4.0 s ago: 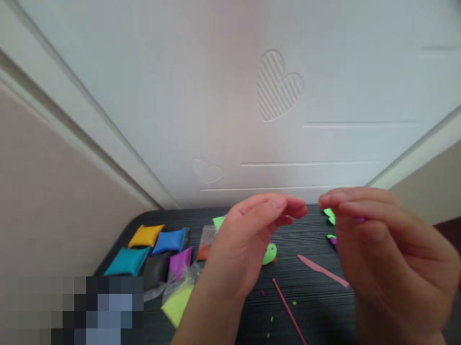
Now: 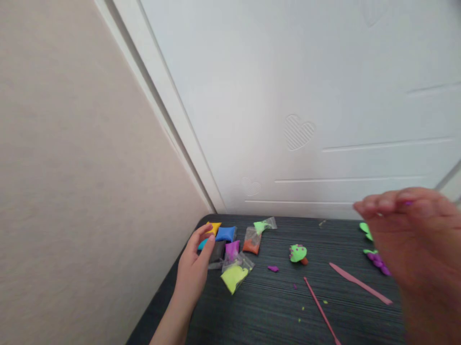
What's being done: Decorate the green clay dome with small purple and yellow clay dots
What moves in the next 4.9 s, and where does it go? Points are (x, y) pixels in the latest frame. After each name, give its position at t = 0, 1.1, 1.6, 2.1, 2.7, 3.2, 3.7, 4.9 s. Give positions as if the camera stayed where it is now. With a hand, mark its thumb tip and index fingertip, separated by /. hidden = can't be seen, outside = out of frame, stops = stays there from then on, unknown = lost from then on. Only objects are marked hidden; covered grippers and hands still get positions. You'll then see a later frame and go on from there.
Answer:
small purple clay dot: (408, 203) (328, 204) (330, 205) (336, 204) (335, 205) (335, 204) (335, 205) (331, 209)
left hand: (212, 237)/(212, 225) (316, 206)/(330, 204) (308, 204)/(324, 204) (301, 199)/(314, 200) (300, 200)/(312, 200) (301, 199)/(313, 201) (300, 198)/(314, 201) (296, 197)/(309, 198)
right hand: (400, 203)/(394, 199) (328, 215)/(323, 201) (327, 208)/(327, 202) (340, 206)/(329, 200) (332, 209)/(331, 200) (332, 209)/(329, 201) (332, 209)/(336, 203) (325, 212)/(332, 208)

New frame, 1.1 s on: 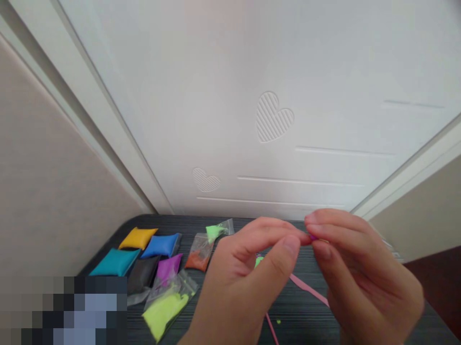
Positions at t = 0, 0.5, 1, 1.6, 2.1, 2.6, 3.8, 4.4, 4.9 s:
small purple clay dot: (314, 237) (322, 245) (334, 247) (327, 242) (325, 240) (326, 241) (319, 247) (320, 248) (324, 247)
left hand: (297, 240)/(321, 241) (288, 239)/(314, 243) (276, 229)/(298, 233) (275, 230)/(294, 234) (275, 227)/(295, 234) (275, 226)/(296, 234) (269, 223)/(291, 230) stops
right hand: (309, 250)/(311, 235) (314, 246)/(320, 242) (338, 249)/(326, 241) (318, 243)/(325, 236) (318, 242)/(321, 237) (318, 243)/(332, 242) (308, 248)/(321, 247) (308, 249)/(319, 246) (319, 250)/(315, 245)

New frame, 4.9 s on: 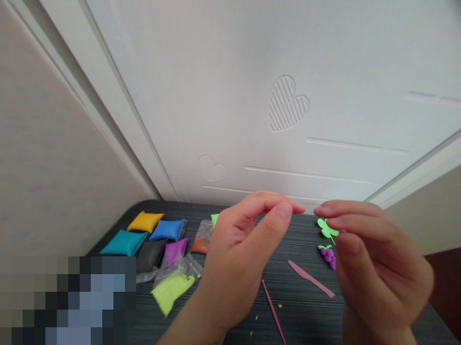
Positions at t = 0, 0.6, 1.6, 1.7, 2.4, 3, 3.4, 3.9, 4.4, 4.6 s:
small purple clay dot: (343, 231) (340, 229) (335, 233) (343, 236) (346, 236) (351, 234) (354, 232) (342, 231) (328, 228) (326, 227)
left hand: (288, 204)/(310, 210) (289, 206)/(312, 214) (293, 207)/(315, 213) (291, 207)/(317, 214) (292, 205)/(313, 214) (290, 205)/(314, 214) (291, 204)/(314, 211) (300, 212)/(324, 220) (319, 225)/(335, 230) (322, 227)/(333, 224)
right hand: (337, 234)/(334, 228) (328, 231)/(331, 226) (319, 235)/(338, 233) (325, 234)/(341, 236) (332, 239)/(342, 236) (348, 240)/(341, 253) (346, 240)/(354, 228) (329, 236)/(344, 228) (322, 233)/(327, 218) (317, 234)/(322, 218)

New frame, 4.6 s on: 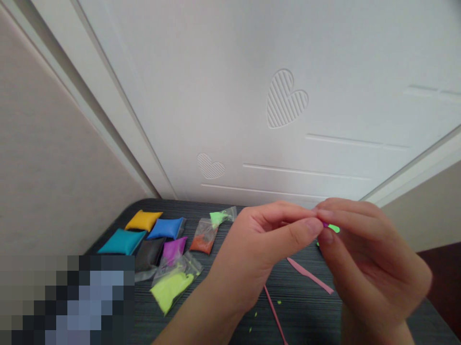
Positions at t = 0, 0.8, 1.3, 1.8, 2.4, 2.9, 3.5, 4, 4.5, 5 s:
small purple clay dot: (326, 224) (308, 214) (298, 202) (289, 196) (254, 178) (239, 177) (265, 197) (236, 191) (211, 185) (259, 198)
tiny yellow clay piece: (256, 314) (256, 314) (256, 314) (256, 314) (256, 314) (256, 314) (256, 314) outside (320, 309) (380, 241)
left hand: (321, 224)/(333, 222) (313, 222)/(311, 213) (293, 199)/(305, 211) (288, 198)/(295, 193) (251, 177)/(260, 183) (232, 169)/(243, 181) (250, 183)/(269, 202) (226, 176)/(242, 192) (207, 173)/(217, 186) (249, 195)/(264, 203)
right hand: (316, 232)/(322, 215) (323, 238)/(331, 213) (320, 231)/(324, 213) (318, 227)/(317, 212) (319, 224)/(313, 213) (371, 265)/(364, 249) (269, 324)/(263, 322) (264, 320)/(257, 318) (283, 294)/(279, 299) (374, 238)/(370, 241)

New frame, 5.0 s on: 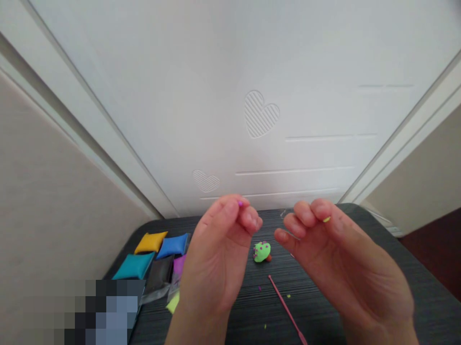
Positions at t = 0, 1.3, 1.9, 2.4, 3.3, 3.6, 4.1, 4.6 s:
small purple clay dot: (240, 203) hidden (289, 267) stops
tiny yellow clay piece: (327, 219) (353, 182) (340, 184) (294, 211) (287, 212) stops
left hand: (234, 202)/(246, 206) (298, 264)/(297, 253) (299, 234)/(298, 237) (287, 218)/(292, 214) (282, 216)/(284, 218) (284, 216)/(286, 217) (284, 218)/(287, 211) (279, 219)/(284, 216)
right hand: (328, 218)/(320, 221) (352, 182)/(349, 183) (340, 184)/(335, 185) (295, 211)/(292, 210) (287, 221)/(279, 213) (292, 219)/(285, 215) (293, 215)/(288, 212) (291, 217)/(285, 215)

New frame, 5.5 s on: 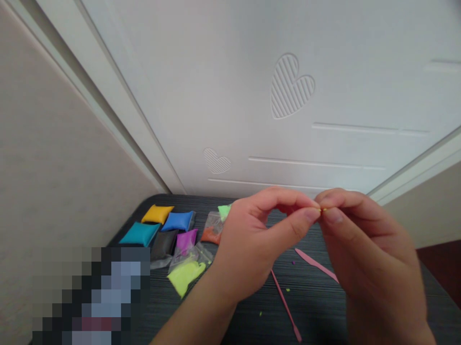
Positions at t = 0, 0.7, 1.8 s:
left hand: (317, 212)/(319, 212) (212, 163)/(218, 175) (319, 225)/(322, 235)
right hand: (328, 216)/(324, 205) (256, 272)/(257, 281) (292, 232)/(293, 239)

